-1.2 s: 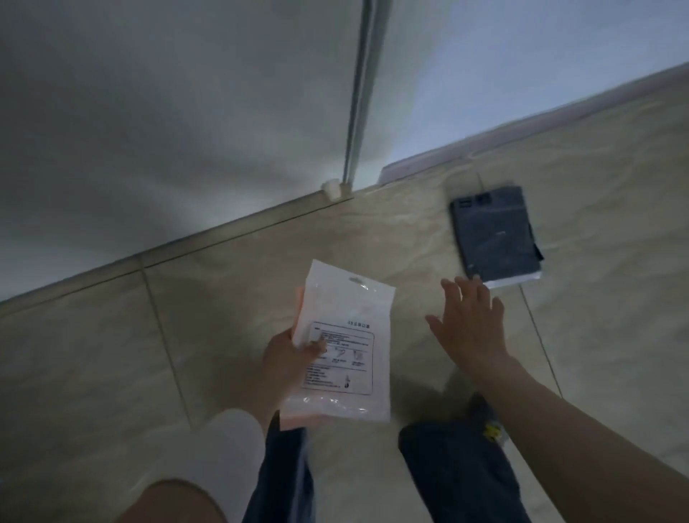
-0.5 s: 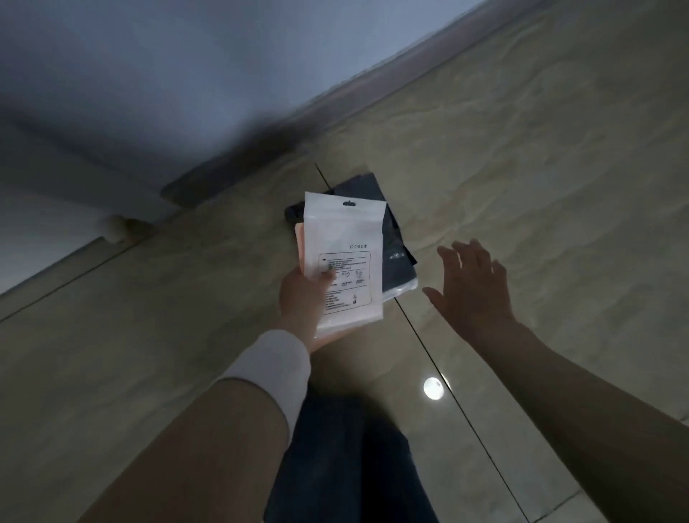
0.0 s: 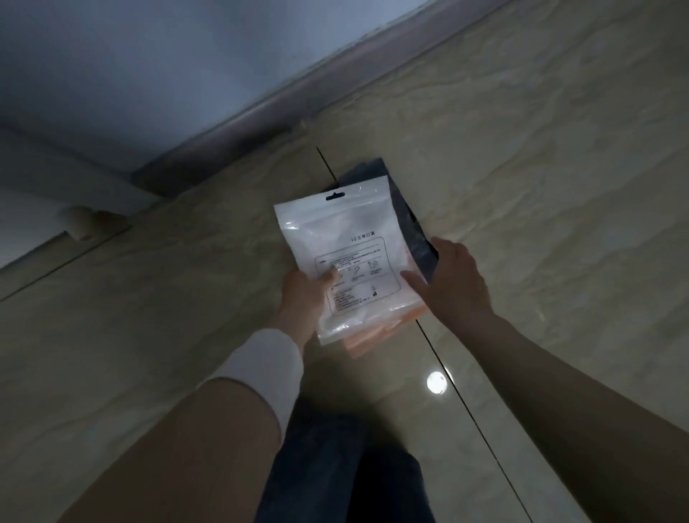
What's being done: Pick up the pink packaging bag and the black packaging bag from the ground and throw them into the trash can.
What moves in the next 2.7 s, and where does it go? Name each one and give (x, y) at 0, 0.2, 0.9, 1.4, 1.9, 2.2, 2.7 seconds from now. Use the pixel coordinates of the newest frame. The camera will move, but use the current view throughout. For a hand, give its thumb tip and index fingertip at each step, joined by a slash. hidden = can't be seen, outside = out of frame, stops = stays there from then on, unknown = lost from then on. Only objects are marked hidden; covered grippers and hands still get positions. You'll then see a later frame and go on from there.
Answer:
white and pink packaging bags: (349, 264) (330, 281) (241, 325) outside outside hidden hidden
black packaging bag: (407, 224) (395, 228) (394, 267) (329, 321) outside outside outside
left hand: (338, 269)/(335, 271) (312, 289)/(317, 287) (216, 344)/(212, 339) outside outside unknown
right hand: (403, 269)/(436, 236) (384, 255)/(428, 234) (424, 275)/(426, 271) (317, 423)/(338, 385) outside unknown

